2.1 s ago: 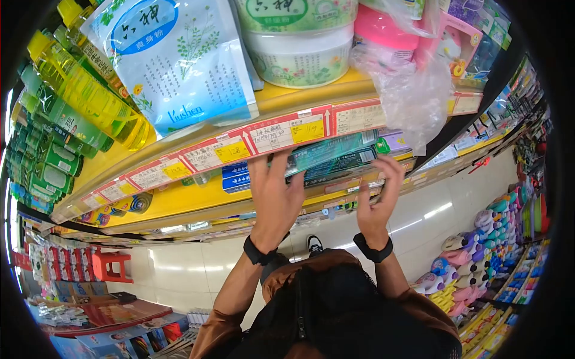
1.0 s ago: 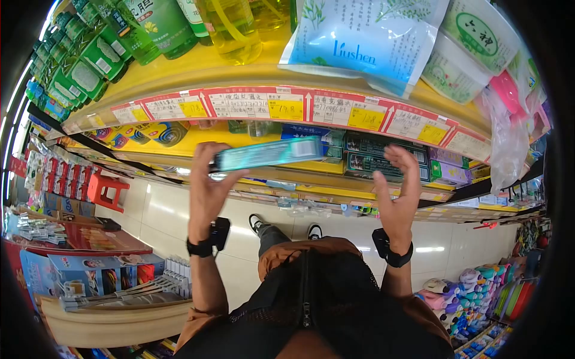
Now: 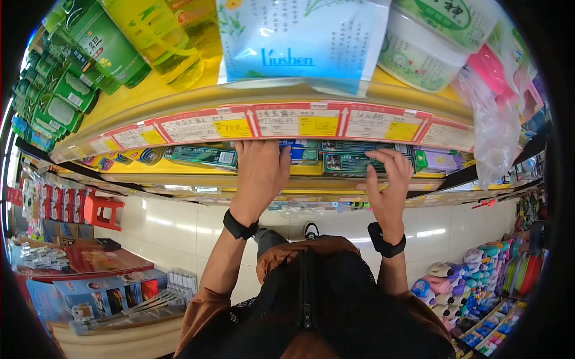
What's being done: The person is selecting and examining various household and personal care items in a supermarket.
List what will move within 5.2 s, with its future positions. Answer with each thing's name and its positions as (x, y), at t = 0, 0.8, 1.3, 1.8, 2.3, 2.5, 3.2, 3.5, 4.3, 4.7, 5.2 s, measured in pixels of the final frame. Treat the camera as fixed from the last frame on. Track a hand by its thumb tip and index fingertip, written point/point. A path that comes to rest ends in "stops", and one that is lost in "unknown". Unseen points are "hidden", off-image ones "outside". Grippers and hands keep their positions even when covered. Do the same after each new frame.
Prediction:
dark green toothpaste box: (202, 157) (202, 157) (202, 157) (202, 157) (202, 157) (206, 158) (203, 165) (291, 162) (388, 152) (370, 148) (370, 148)
blue toothpaste box: (292, 146) (328, 173) (368, 159) (371, 148) (365, 144) (365, 144) (365, 144) (365, 144) hidden hidden hidden
left hand: (283, 146)/(281, 124) (315, 180)/(317, 162) (338, 181)/(343, 157) (355, 177)/(356, 148) (227, 181)/(229, 147) (202, 177)/(201, 146) (199, 173)/(195, 151) (253, 176)/(255, 149) (381, 167)/(389, 144) (357, 128)/(357, 110) (361, 132)/(357, 106)
right hand: (371, 166)/(371, 153) (366, 191)/(373, 151) (384, 176)/(388, 157) (398, 159)/(404, 130) (397, 171)/(407, 146) (396, 172)/(408, 145) (400, 168)/(411, 138) (407, 173)/(408, 137) (416, 171)/(423, 142) (407, 169)/(415, 143) (405, 169)/(415, 140)

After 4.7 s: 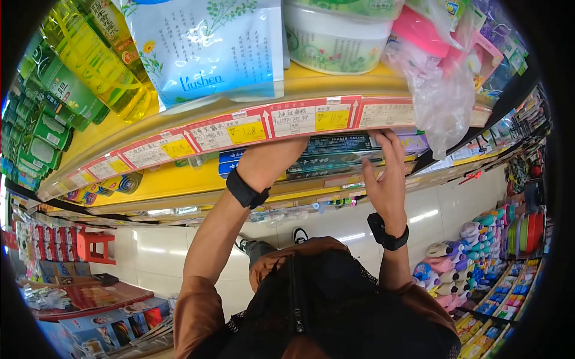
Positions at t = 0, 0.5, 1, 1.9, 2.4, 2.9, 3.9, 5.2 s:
dark green toothpaste box: (334, 144) (334, 144) (334, 144) (334, 144) (334, 144) (328, 158) (335, 143) (298, 137)
blue toothpaste box: hidden hidden (300, 172) (251, 176) (252, 175) (240, 176) stops
left hand: (312, 126)/(309, 109) (315, 129)/(309, 105) (270, 182)/(267, 161) (248, 186)/(233, 166) (251, 184)/(235, 168) (295, 182)/(297, 152) (299, 141)/(291, 117) (231, 153)/(228, 126)
right hand: (371, 157)/(373, 129) (368, 158)/(373, 127) (339, 176)/(339, 149) (357, 158)/(366, 131) (361, 158)/(368, 127) (370, 172)/(371, 152) (369, 153)/(373, 127) (305, 166)/(296, 148)

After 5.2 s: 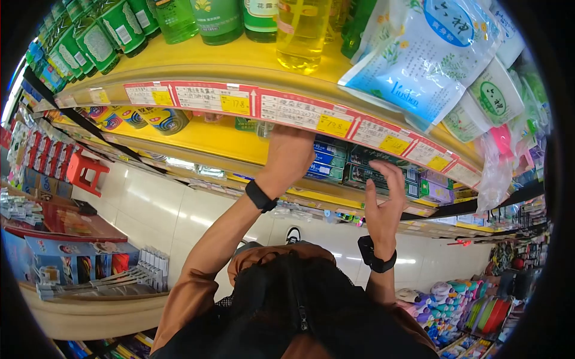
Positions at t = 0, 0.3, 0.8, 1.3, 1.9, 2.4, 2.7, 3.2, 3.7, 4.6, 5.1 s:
left hand: (304, 140)/(313, 115) (302, 137)/(315, 116) (255, 208)/(259, 200) (197, 272)/(199, 271) (204, 281)/(205, 282) (173, 267)/(177, 271) (155, 257)/(158, 262) (131, 236)/(135, 241) (101, 216)/(103, 216) (48, 124)/(46, 121) (54, 112)/(50, 106)
right hand: (372, 180)/(373, 163) (356, 194)/(358, 175) (305, 185)/(305, 160) (298, 148)/(301, 131) (215, 222)/(218, 220) (204, 204)/(208, 205) (166, 199)/(168, 201) (158, 190)/(163, 189) (133, 184)/(138, 187) (55, 140)/(54, 140) (49, 119)/(49, 118)

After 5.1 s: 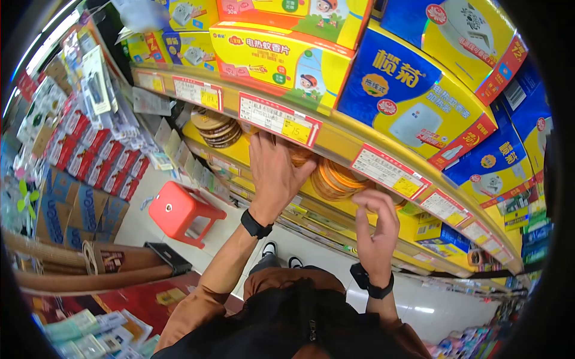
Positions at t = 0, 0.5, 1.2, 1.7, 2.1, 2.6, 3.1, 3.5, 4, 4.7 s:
round orange tin with red and yellow label: (295, 151) (285, 159) (323, 225) (376, 219) (400, 210) (408, 215) (407, 215) (399, 207) (391, 204) (399, 198)
round orange tin with cream face: (343, 171) (343, 171) (343, 171) (343, 171) (343, 171) (343, 171) (343, 171) (343, 171) (343, 186) (340, 231)
left hand: (313, 156)/(288, 120) (294, 188)/(269, 146) (296, 254)/(321, 207) (315, 237)/(331, 198) (317, 234)/(332, 219) (328, 236)/(341, 224) (324, 215)/(336, 203) (327, 192)/(336, 181) (351, 192)/(349, 157) (318, 256)/(339, 191)
right hand: (358, 207)/(355, 199) (337, 187)/(357, 165) (302, 259)/(338, 209) (344, 237)/(397, 210) (373, 215)/(419, 196) (382, 217)/(424, 196) (385, 218)/(424, 200) (377, 200)/(407, 187) (378, 205)/(408, 189) (328, 264)/(358, 206)

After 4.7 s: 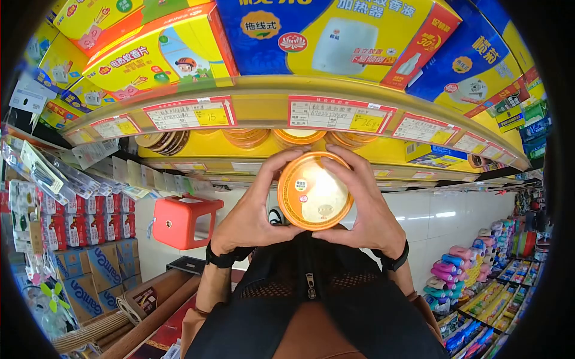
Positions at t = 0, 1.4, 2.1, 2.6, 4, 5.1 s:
round orange tin with red and yellow label: (352, 137) (352, 137) (387, 148) (399, 170) (238, 133) (240, 120)
round orange tin with cream face: (315, 191) (313, 151) (303, 141) (351, 140) (352, 137) (347, 159)
left hand: (305, 223)/(297, 149) (317, 178)/(282, 122) (308, 161)/(270, 112) (361, 142)/(355, 113) (257, 127)/(240, 102) (300, 173)/(290, 143)
right hand: (319, 226)/(324, 157) (333, 181)/(369, 121) (369, 146)/(400, 119) (386, 191)/(424, 150) (362, 144)/(391, 116) (343, 177)/(378, 143)

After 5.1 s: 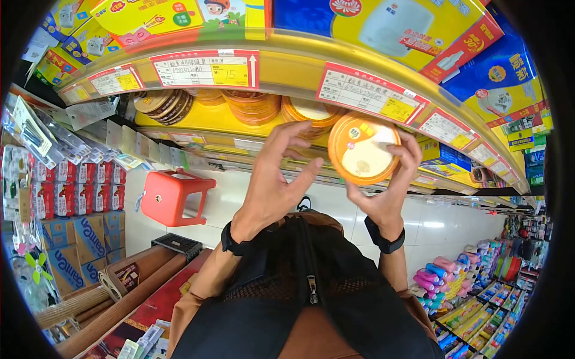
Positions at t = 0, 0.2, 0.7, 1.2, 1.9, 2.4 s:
round orange tin with cream face: (364, 149) (350, 158) (339, 121) (314, 107) (300, 103) (300, 103)
left hand: (311, 158)/(305, 124) (330, 167)/(320, 128) (302, 161)/(294, 130) (265, 155)/(260, 134) (255, 107)/(221, 83) (170, 97)/(130, 91)
right hand: (353, 168)/(395, 139) (335, 187)/(376, 155) (316, 142)/(361, 93) (300, 117)/(330, 90) (298, 119)/(328, 82) (305, 134)/(344, 96)

